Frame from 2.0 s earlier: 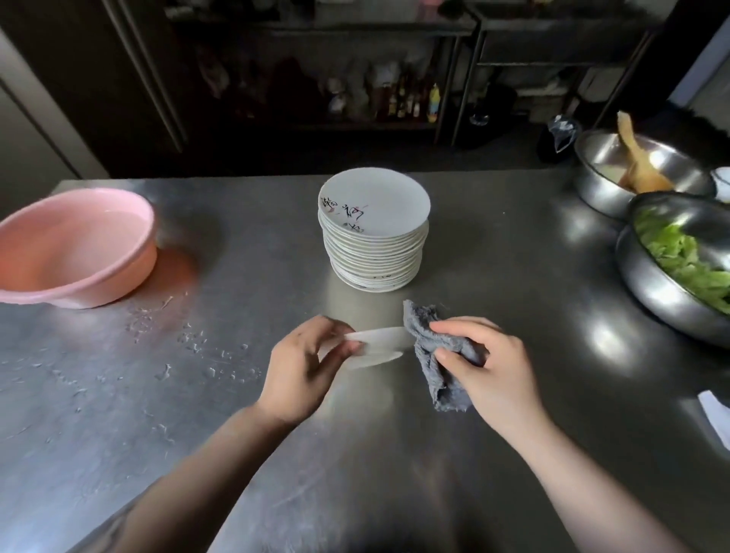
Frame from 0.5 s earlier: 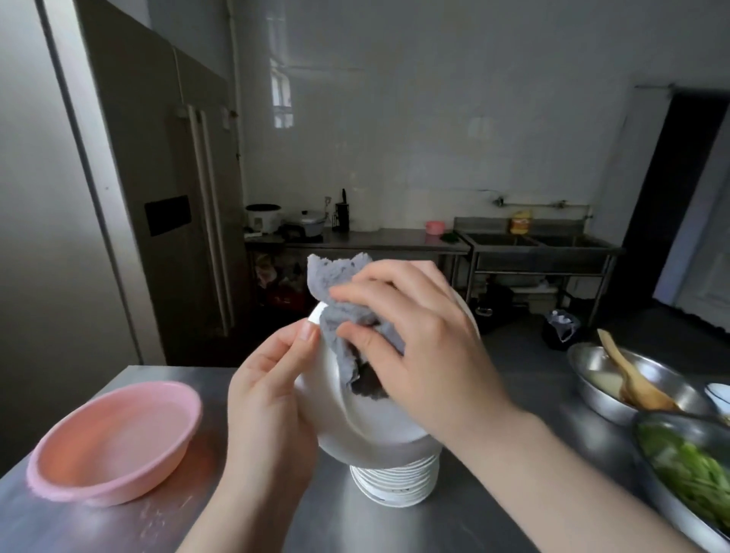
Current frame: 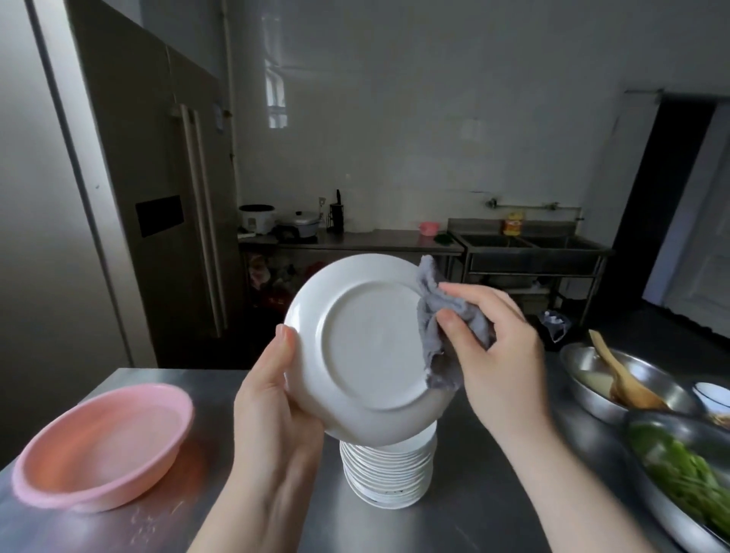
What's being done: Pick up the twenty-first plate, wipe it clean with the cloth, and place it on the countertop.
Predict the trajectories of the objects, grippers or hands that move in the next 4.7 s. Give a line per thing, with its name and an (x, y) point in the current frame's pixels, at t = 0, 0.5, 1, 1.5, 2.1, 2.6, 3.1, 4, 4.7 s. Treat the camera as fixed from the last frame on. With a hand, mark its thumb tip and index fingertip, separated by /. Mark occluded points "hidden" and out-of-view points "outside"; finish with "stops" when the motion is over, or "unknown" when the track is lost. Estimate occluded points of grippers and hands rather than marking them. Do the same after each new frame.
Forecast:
white plate with calligraphy: (372, 348) (379, 329) (410, 375) (411, 374) (402, 391) (386, 394) (369, 365) (367, 392) (388, 405)
gray cloth: (447, 325) (445, 377) (418, 319) (378, 402) (426, 385) (383, 373) (446, 407) (468, 457) (467, 460)
left hand: (292, 324)/(320, 316) (302, 320)/(331, 320) (356, 342)/(373, 337) (338, 351)/(383, 357) (341, 361)/(383, 365) (332, 364)/(357, 365) (300, 348)/(324, 342) (344, 366)/(348, 373) (401, 419)/(396, 424)
right hand: (449, 314)/(440, 291) (431, 375)/(438, 351) (411, 311)/(406, 287) (376, 414)/(368, 390) (414, 378)/(405, 352) (381, 371)/(368, 350) (443, 396)/(441, 373) (466, 460)/(466, 436) (469, 476)/(468, 452)

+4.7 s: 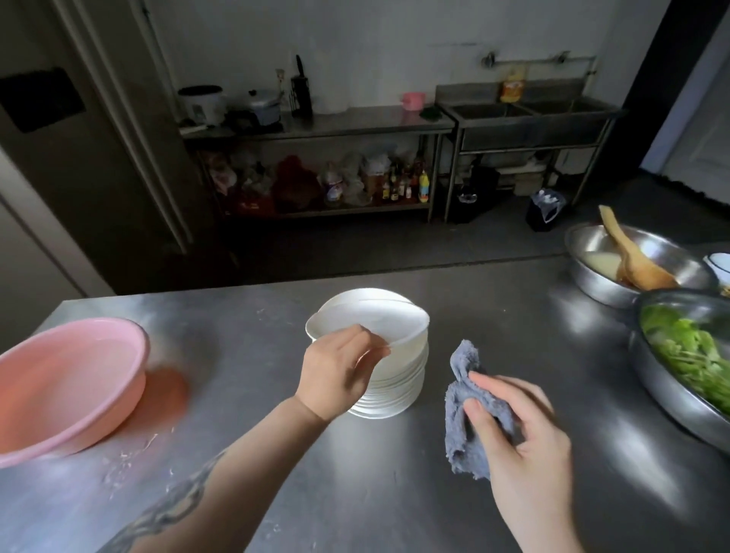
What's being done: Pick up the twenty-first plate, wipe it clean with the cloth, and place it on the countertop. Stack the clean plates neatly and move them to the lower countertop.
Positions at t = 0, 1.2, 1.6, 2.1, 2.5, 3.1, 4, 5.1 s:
gray cloth: (472, 410) (462, 429) (458, 473) outside outside outside stops
left hand: (383, 341)/(376, 346) (388, 373)/(386, 367) (264, 482)/(265, 466) outside outside (354, 426)/(355, 407) (336, 331)/(329, 316) (342, 348)/(330, 337)
right hand: (469, 405)/(468, 381) (456, 420)/(457, 396) (449, 463)/(446, 439) outside/(530, 550) outside (450, 414)/(453, 391) (406, 328)/(418, 332) (388, 340)/(402, 327)

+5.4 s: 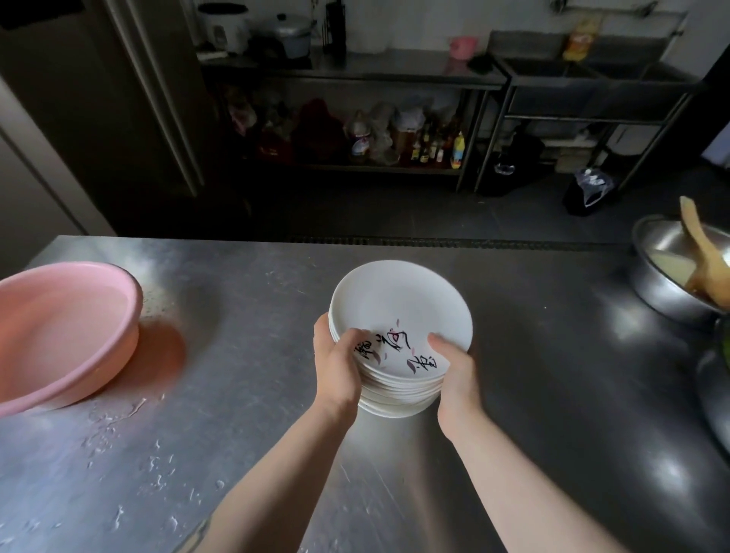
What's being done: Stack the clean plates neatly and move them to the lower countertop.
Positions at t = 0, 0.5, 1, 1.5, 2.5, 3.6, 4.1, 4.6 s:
white plate with calligraphy: (400, 319) (393, 309) (394, 311) (389, 408) hidden outside outside outside
stack of white plates: (400, 335) (393, 326) (394, 329) (389, 433) hidden outside outside outside
left hand: (369, 334)/(355, 315) (362, 336)/(346, 314) (357, 334)/(340, 305) (341, 428)/(313, 355) unknown
right hand: (423, 336)/(430, 325) (417, 324)/(435, 307) (414, 334)/(422, 315) (419, 405)/(450, 359) outside outside outside outside

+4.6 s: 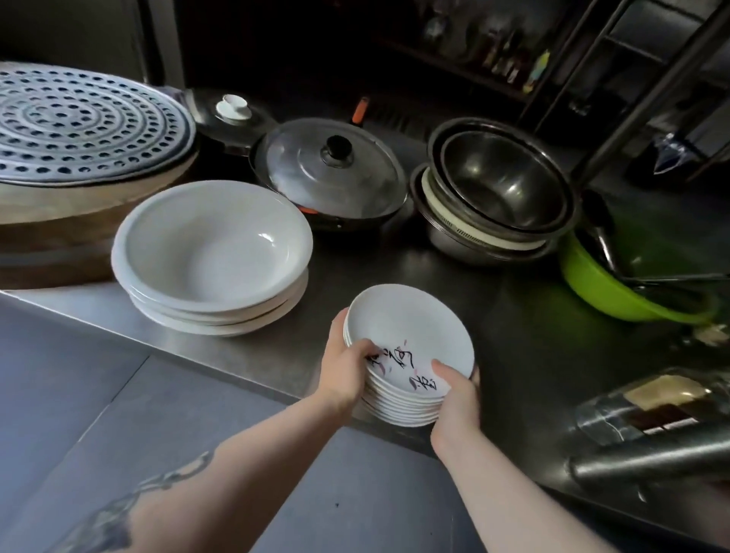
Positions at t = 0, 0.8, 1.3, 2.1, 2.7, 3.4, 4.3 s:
white plate with calligraphy: (409, 340) (393, 300) outside stops
stack of white plates: (408, 357) (391, 314) outside stops
left hand: (379, 351)/(372, 312) (367, 299)/(352, 285) (341, 360)/(334, 319) unknown
right hand: (427, 366)/(452, 346) (422, 318)/(441, 315) (404, 397)/(407, 327) unknown

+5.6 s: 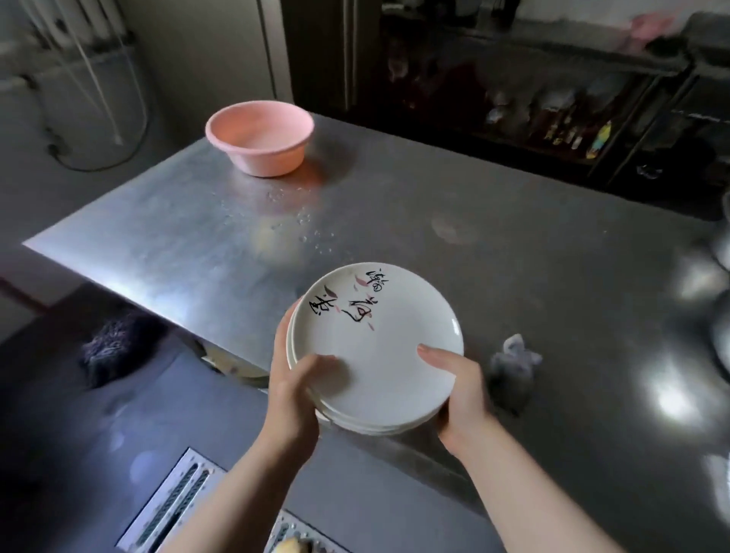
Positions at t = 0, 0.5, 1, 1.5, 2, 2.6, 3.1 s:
stack of white plates: (375, 348) (225, 478) (329, 487) (400, 428) (413, 409) stops
left hand: (329, 366)/(321, 304) (165, 525)/(157, 449) (297, 498)/(292, 452) (377, 429)/(376, 401) (395, 409)/(396, 386) (393, 406)/(397, 388) (391, 390)/(389, 373)
right hand: (413, 361)/(404, 334) (256, 485)/(268, 444) (347, 493)/(352, 468) (409, 435)/(411, 425) (424, 414)/(425, 407) (425, 414)/(432, 405) (427, 411)/(439, 396)

